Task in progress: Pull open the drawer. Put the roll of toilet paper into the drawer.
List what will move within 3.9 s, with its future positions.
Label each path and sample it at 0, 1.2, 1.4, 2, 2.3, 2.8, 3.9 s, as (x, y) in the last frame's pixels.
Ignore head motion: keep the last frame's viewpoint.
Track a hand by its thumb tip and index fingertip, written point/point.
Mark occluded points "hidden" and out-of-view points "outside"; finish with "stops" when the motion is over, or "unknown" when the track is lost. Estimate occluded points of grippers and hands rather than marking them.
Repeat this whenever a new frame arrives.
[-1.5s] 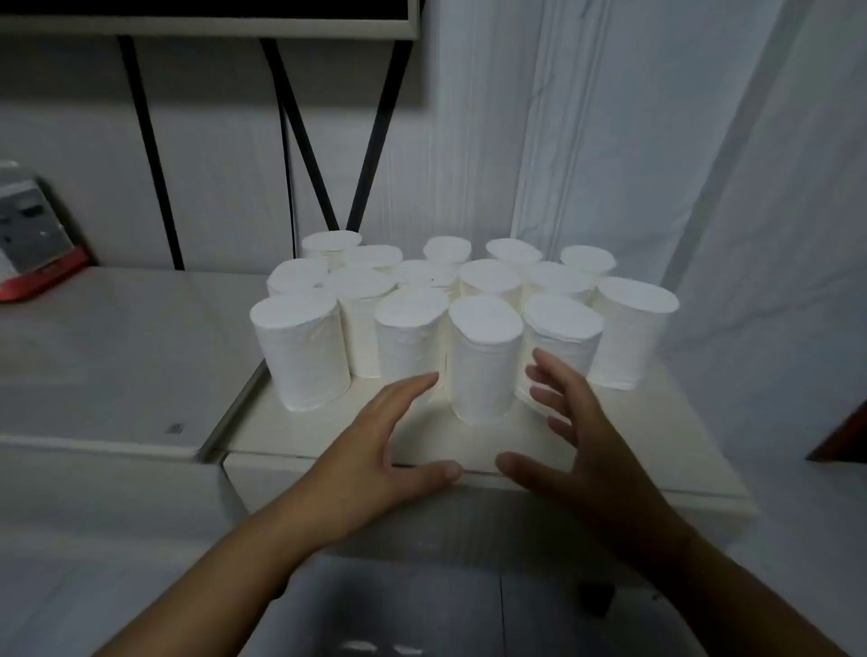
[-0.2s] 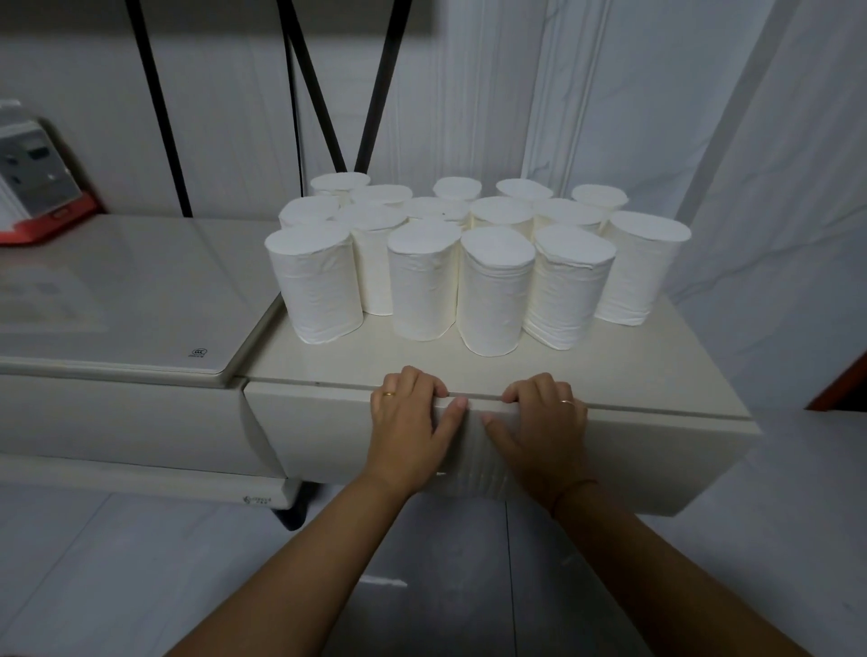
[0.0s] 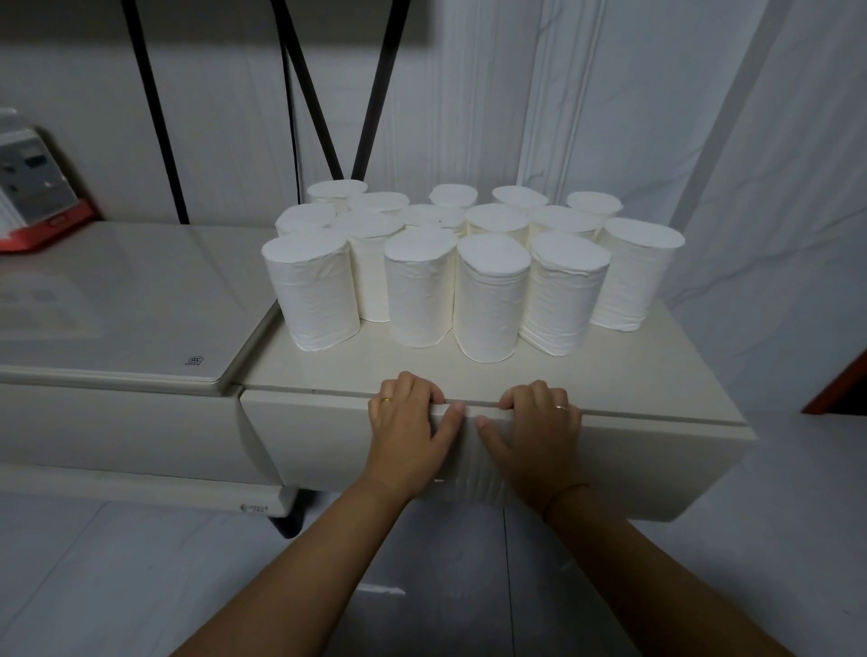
wooden drawer with white front: (477, 458) (484, 523) (480, 546) (479, 582) (474, 595) (451, 581) (451, 581)
left hand: (456, 399)/(442, 403) (430, 528)/(451, 523) (420, 573)/(439, 569) (397, 624)/outside (396, 649)/outside (399, 640)/(413, 640) (328, 429)/(347, 405)
right hand: (481, 414)/(505, 414) (504, 541)/(494, 537) (504, 565)/(503, 584) (505, 650)/outside outside (474, 624)/(479, 613) (461, 281)/(525, 239)

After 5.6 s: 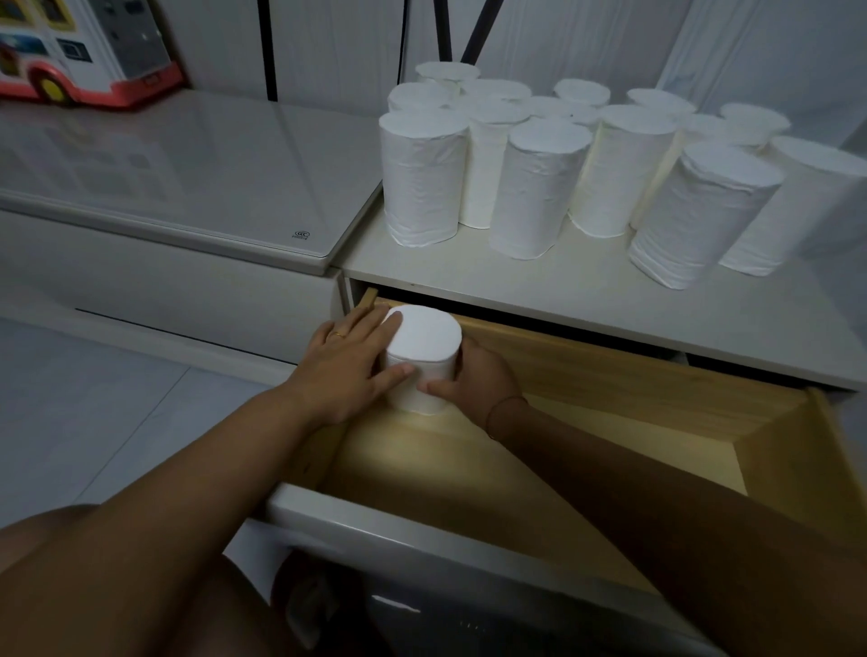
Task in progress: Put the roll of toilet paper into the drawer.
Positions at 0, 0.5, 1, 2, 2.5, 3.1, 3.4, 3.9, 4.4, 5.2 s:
white toilet paper roll: (538, 188) (538, 188) (537, 185) (505, 349) (487, 396) (483, 405) (437, 413) (403, 413) (390, 413) (395, 408)
left hand: (408, 362)/(399, 306) (406, 364)/(393, 300) (427, 378)/(420, 309) (428, 379)/(418, 311) (429, 382)/(419, 312) (429, 375)/(420, 314) (430, 369)/(422, 315) (428, 372)/(421, 314) (424, 371)/(419, 313) (412, 362)/(403, 305)
right hand: (419, 382)/(442, 326) (406, 367)/(426, 322) (507, 189)/(593, 135) (484, 383)/(538, 263) (468, 428)/(500, 344) (496, 428)/(468, 365) (433, 436)/(439, 360) (400, 428)/(415, 376) (385, 428)/(392, 378) (410, 178)/(432, 114)

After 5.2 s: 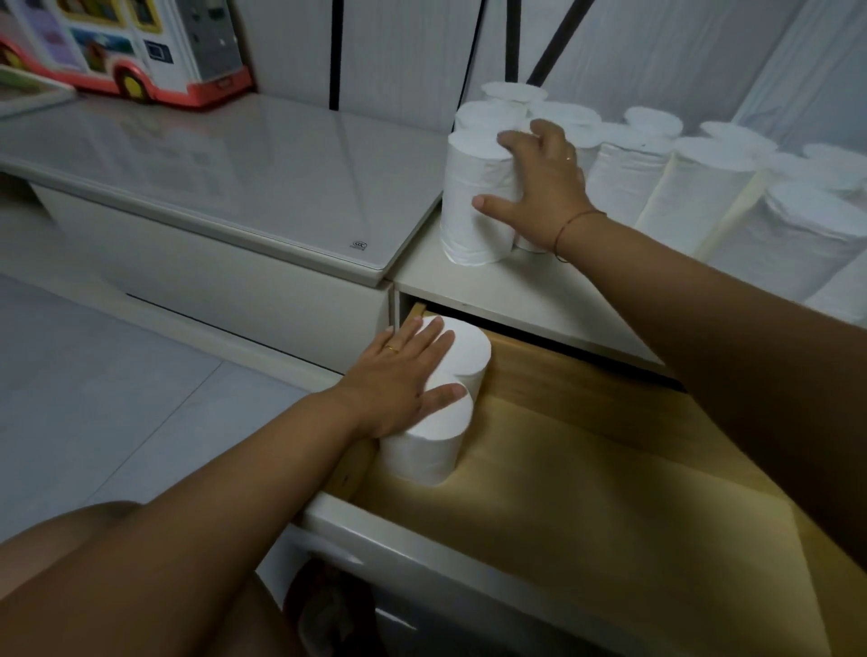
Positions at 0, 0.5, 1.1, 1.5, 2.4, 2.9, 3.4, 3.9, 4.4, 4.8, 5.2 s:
white toilet paper roll: (478, 196) (491, 215) (543, 389) (538, 465) (422, 487) (395, 478) (400, 484) stops
white toilet paper roll: (534, 244) (534, 244) (534, 244) (534, 244) (534, 244) (534, 244) (534, 244) (534, 244) (538, 186) (542, 194) (544, 255)
left hand: (458, 385)/(452, 325) (460, 383)/(454, 324) (459, 392)/(456, 333) (466, 401)/(463, 341) (464, 403)/(464, 343) (467, 407)/(465, 344) (475, 390)/(473, 327) (491, 389)/(486, 325) stops
right hand: (475, 198)/(503, 136) (484, 204)/(525, 153) (553, 392)/(558, 306) (545, 498)/(547, 414) (452, 494)/(436, 500) (410, 471)/(392, 481) (517, 330)/(524, 324) (534, 194)/(601, 132) (531, 156)/(585, 138) (530, 176)/(580, 160) (541, 246)/(580, 208)

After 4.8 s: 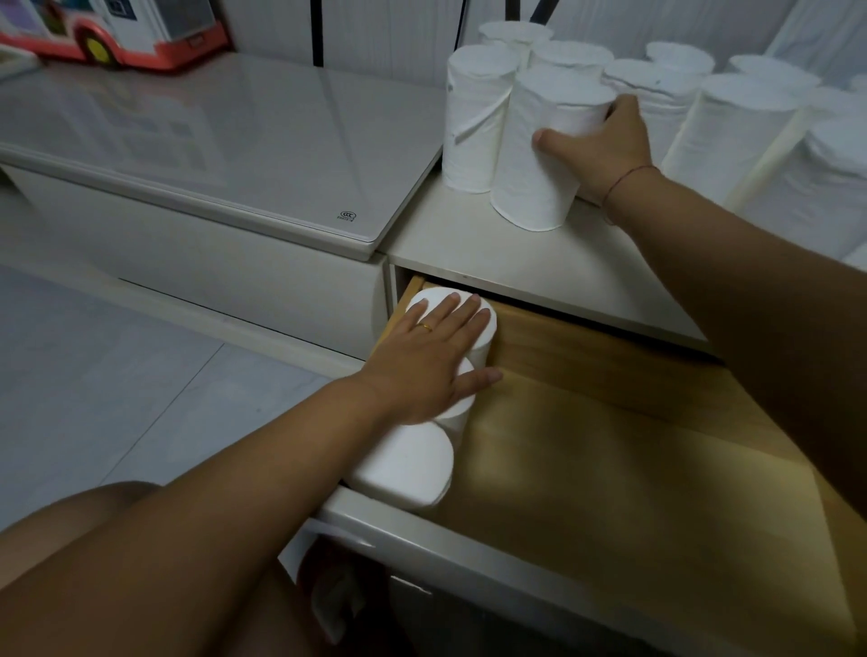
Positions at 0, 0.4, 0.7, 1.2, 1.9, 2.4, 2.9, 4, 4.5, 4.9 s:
white toilet paper roll: (547, 148) (554, 219) (607, 323) (601, 415) (562, 386) (553, 378) (598, 386) stops
white toilet paper roll: (813, 192) (813, 192) (813, 192) (813, 192) (813, 192) (813, 192) (803, 211) (650, 446) (645, 454) (556, 449)
left hand: (494, 367)/(487, 298) (494, 367)/(488, 300) (492, 368)/(486, 304) (490, 373)/(486, 308) (527, 390)/(524, 319) (527, 388)/(531, 320) (537, 395)/(534, 319) (527, 394)/(531, 321) (532, 398)/(535, 326) (536, 406)/(537, 329)
right hand: (533, 127)/(590, 107) (546, 207)/(590, 161) (595, 320)/(638, 247) (595, 437)/(617, 360) (558, 414)/(571, 354) (555, 393)/(560, 346) (823, 164)/outside (650, 467)/(686, 395) (655, 505)/(661, 405) (577, 492)/(576, 406)

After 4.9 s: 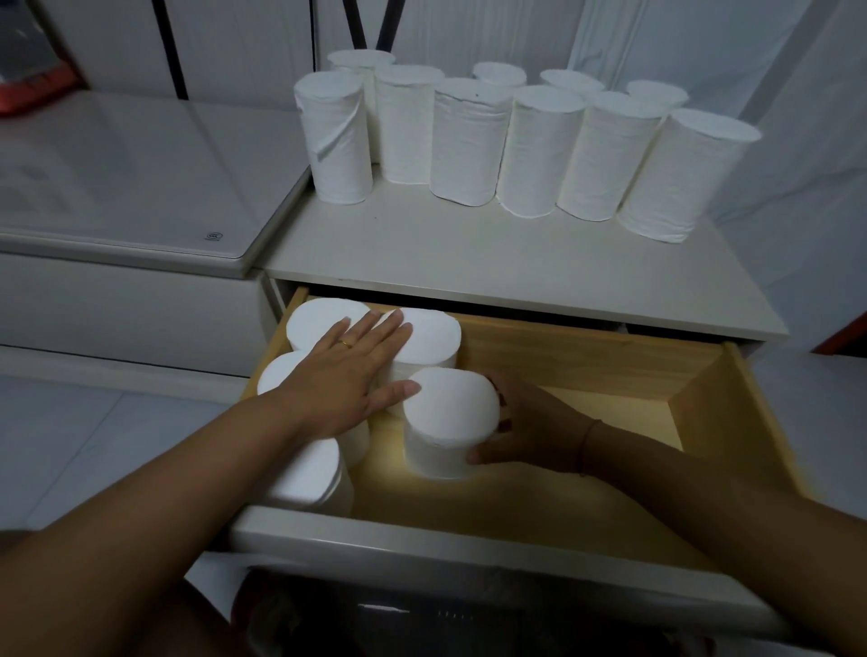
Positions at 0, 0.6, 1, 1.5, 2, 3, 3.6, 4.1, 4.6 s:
white toilet paper roll: (448, 421) (420, 419) (409, 417) (418, 413) stops
white toilet paper roll with loose flap: (335, 137) (335, 137) (335, 137) (335, 137) (335, 137) (331, 138) (337, 169) (426, 213) (533, 362)
left hand: (411, 382)/(412, 316) (412, 381)/(413, 317) (410, 378)/(412, 316) (411, 378)/(412, 317) (424, 357)/(419, 300) (361, 303)/(344, 248) (374, 314)/(361, 259) (425, 379)/(426, 309) (441, 401)/(444, 334)
right hand: (463, 452)/(457, 378) (443, 440)/(433, 398) (433, 436)/(426, 402) (412, 379)/(426, 314) (413, 329)/(411, 296) (296, 114)/(344, 69) (303, 134)/(343, 92) (401, 199)/(447, 120) (505, 356)/(543, 264)

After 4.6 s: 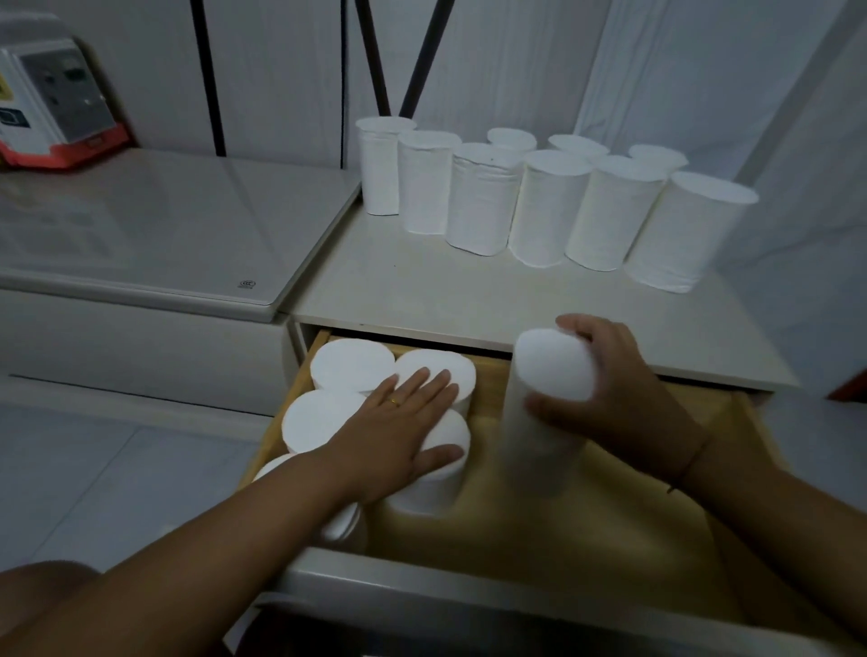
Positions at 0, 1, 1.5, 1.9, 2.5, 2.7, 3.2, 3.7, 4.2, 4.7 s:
white toilet paper roll: (433, 467) (433, 467) (433, 467) (433, 467) (433, 467) (439, 443) stops
white toilet paper roll with loose flap: (547, 409) (533, 481) (470, 521) (450, 522) (409, 521) stops
white toilet paper roll: (549, 207) (549, 207) (549, 207) (549, 207) (549, 207) (549, 207) (549, 207) (541, 203) (542, 209) (560, 293)
left hand: (457, 444)/(459, 378) (456, 444)/(459, 377) (457, 445)/(458, 378) (457, 446)/(457, 378) (451, 440)/(453, 375) (436, 419)/(436, 365) (450, 396)/(446, 336) (446, 369)/(443, 316) (447, 374)/(442, 316) (463, 411)/(461, 352)
right hand: (520, 402)/(555, 315) (555, 514)/(522, 411) (512, 549)/(485, 482) (477, 499)/(473, 513) (434, 462)/(440, 479) (440, 438)/(442, 421) (504, 273)/(527, 243) (525, 202)/(563, 160) (531, 181)/(577, 160) (551, 274)/(585, 219)

